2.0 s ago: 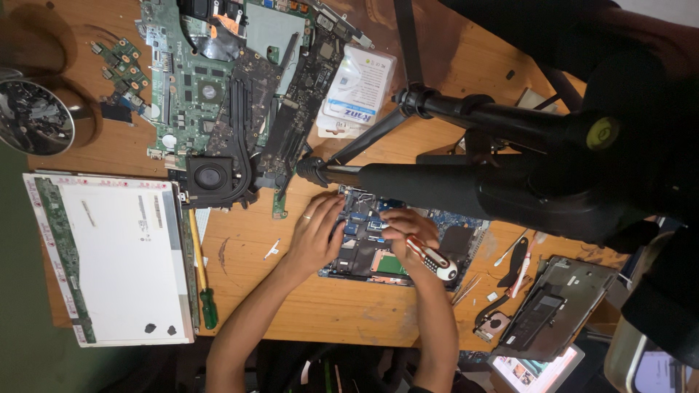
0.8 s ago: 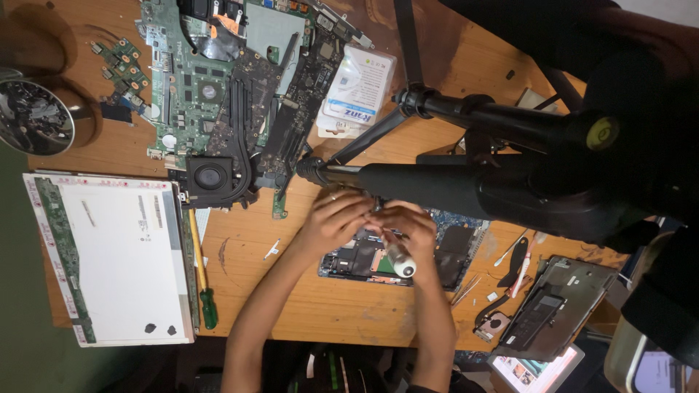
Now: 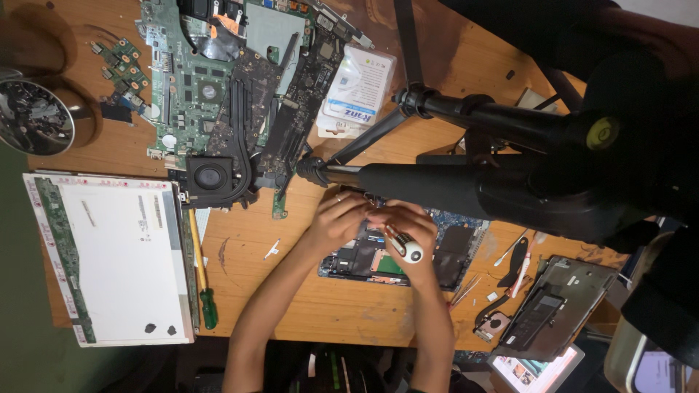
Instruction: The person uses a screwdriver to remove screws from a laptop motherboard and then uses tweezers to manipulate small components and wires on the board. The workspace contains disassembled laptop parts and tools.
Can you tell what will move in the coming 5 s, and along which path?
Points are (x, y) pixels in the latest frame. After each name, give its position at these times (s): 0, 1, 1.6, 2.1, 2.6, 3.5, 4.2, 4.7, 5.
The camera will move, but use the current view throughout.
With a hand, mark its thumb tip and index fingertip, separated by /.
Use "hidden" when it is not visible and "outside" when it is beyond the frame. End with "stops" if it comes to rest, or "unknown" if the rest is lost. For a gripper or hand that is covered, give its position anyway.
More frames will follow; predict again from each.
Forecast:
white and red screwdriver: (404, 245) (471, 312) (501, 292) (483, 297) (477, 299) (369, 234) (374, 212) (367, 226) (360, 233)
left hand: (362, 210)/(365, 208) (370, 228)/(366, 212) (364, 207)/(371, 199) (369, 197)/(368, 192) (369, 216)/(374, 210) (352, 221)/(370, 193) (355, 216)/(362, 188) (346, 213)/(372, 191) (357, 218)/(374, 188)
right hand: (372, 220)/(372, 217) (423, 285)/(427, 271) (483, 298)/(487, 301) (472, 296)/(480, 297) (466, 297)/(472, 302) (382, 237)/(381, 217) (389, 218)/(382, 202) (388, 220)/(379, 210) (376, 229)/(370, 215)

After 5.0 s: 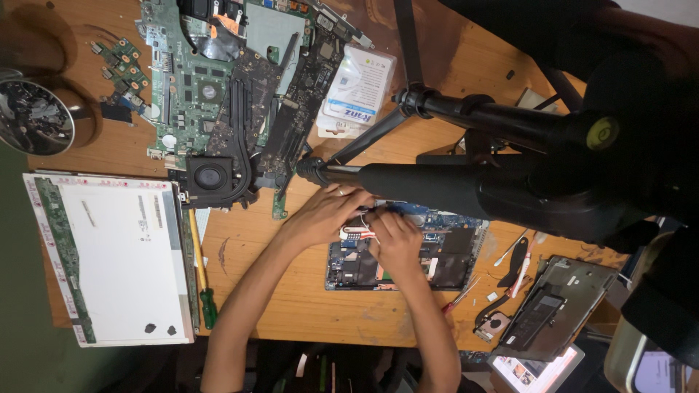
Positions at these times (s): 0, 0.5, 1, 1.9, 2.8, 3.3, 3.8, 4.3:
white and red screwdriver: (359, 233) (419, 253) (369, 227) (484, 251) (538, 298) (535, 285) stops
open laptop with blue motherboard: (405, 245) (405, 245) (405, 245) (405, 245) (405, 245) (405, 244) (389, 240) (387, 240)
metal tweezers: (466, 290) (466, 290) (466, 290) (466, 290) (466, 290) (466, 290) (468, 288) (490, 315)
left hand: (356, 218)/(374, 188) (359, 215)/(372, 195) (349, 222)/(365, 191) (362, 225)/(369, 205) (356, 227)/(368, 206) (351, 219)/(366, 206) (329, 217)/(351, 198) (351, 217)/(356, 207)
right hand: (376, 229)/(369, 215) (420, 238)/(417, 224) (384, 226)/(375, 208) (468, 260)/(484, 245) (524, 310)/(539, 304) (522, 297)/(534, 295) (472, 290)/(477, 291) (512, 311)/(507, 307)

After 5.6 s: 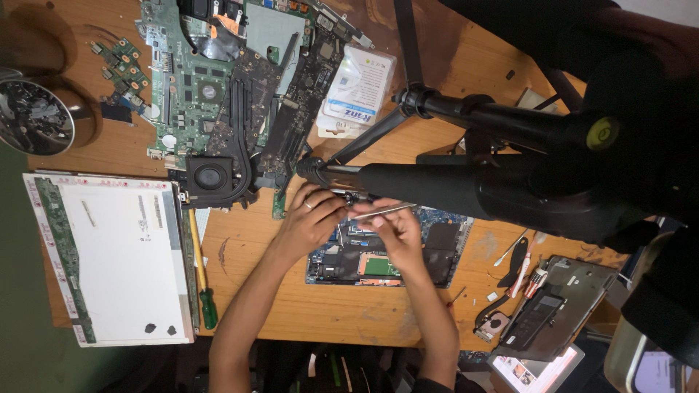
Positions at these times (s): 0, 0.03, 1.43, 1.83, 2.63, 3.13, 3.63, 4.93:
metal tweezers: (382, 212) (382, 212) (388, 202) (390, 203) (391, 207) (368, 207) (377, 208) (363, 200)
left hand: (341, 218)/(343, 211) (341, 218)/(343, 211) (341, 217)/(347, 206) (333, 209)/(346, 201) (340, 212)/(346, 205) (335, 212)/(336, 208) (337, 212)/(341, 197) (344, 196)/(339, 190)
right hand: (376, 219)/(374, 205) (376, 220)/(374, 206) (373, 198)/(375, 194) (375, 198)/(375, 194) (368, 200)/(372, 198) (357, 209)/(359, 207) (363, 205)/(371, 201) (358, 209)/(364, 197)

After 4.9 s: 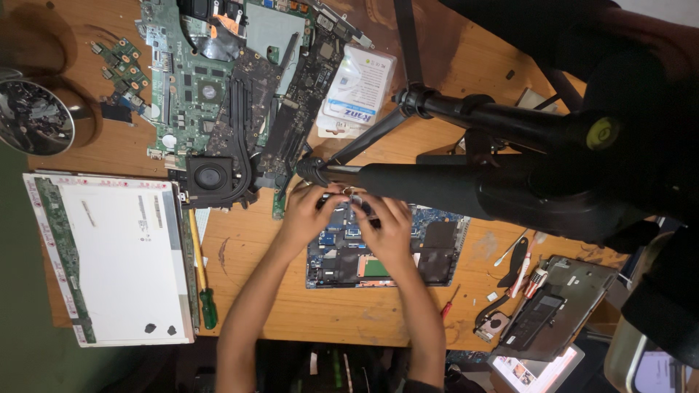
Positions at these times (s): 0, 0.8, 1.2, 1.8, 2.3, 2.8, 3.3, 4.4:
metal tweezers: (363, 200) (347, 204) (350, 219) (359, 217) (358, 220) (356, 216) (356, 214) (362, 217)
left hand: (343, 195)/(338, 190) (330, 203)/(337, 193) (329, 204)/(334, 191) (328, 204)/(342, 198) (338, 213)/(342, 206) (332, 214)/(339, 206) stops
right hand: (357, 208)/(363, 196) (352, 206)/(352, 195) (337, 211)/(343, 207) (361, 214)/(359, 205) (349, 227)/(353, 210) (351, 217)/(352, 208) (354, 212)/(355, 204) (363, 213)/(356, 201)

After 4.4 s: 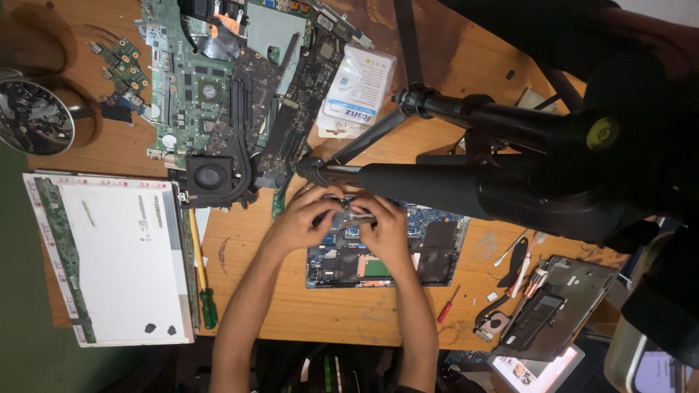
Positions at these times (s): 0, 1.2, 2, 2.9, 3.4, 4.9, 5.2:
metal tweezers: (362, 217) (367, 216) (364, 212) (352, 216) (353, 216) (353, 235) (353, 236)
left hand: (331, 213)/(337, 209) (342, 214)/(345, 204) (343, 214)/(345, 207) (340, 208)/(340, 201) (340, 206)/(339, 198) (343, 211)/(345, 196) (342, 210)/(339, 203)
right hand: (363, 213)/(356, 201) (364, 214)/(356, 199) (351, 207)/(360, 201) (366, 210)/(361, 207) (354, 214)/(356, 206) (351, 237)/(350, 223) (350, 235)/(352, 227)

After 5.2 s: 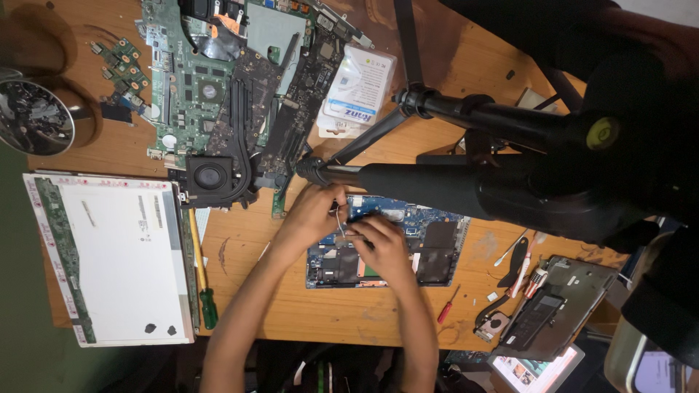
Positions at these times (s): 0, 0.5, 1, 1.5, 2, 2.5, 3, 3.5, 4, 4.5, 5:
metal tweezers: (353, 236) (356, 237) (347, 232) (354, 226) (355, 224) (354, 221) (348, 218) (348, 208) (350, 207) (350, 206) (366, 208)
left hand: (343, 210)/(340, 203) (345, 211)/(340, 205) (341, 217)/(342, 211) (342, 210)/(338, 204) (341, 210)/(340, 202) (321, 223)/(327, 212) (328, 226)/(328, 219) (325, 225)/(325, 215) (331, 221)/(330, 212) (338, 234)/(342, 220) (336, 226)/(337, 216)
right hand: (350, 235)/(353, 227) (349, 238)/(350, 228) (341, 235)/(342, 228) (355, 226)/(352, 217) (365, 229)/(351, 217) (362, 228)/(349, 210) (357, 229)/(341, 206) (352, 209)/(355, 201) (351, 208)/(353, 201) (348, 207)/(353, 202) (359, 213)/(359, 206)

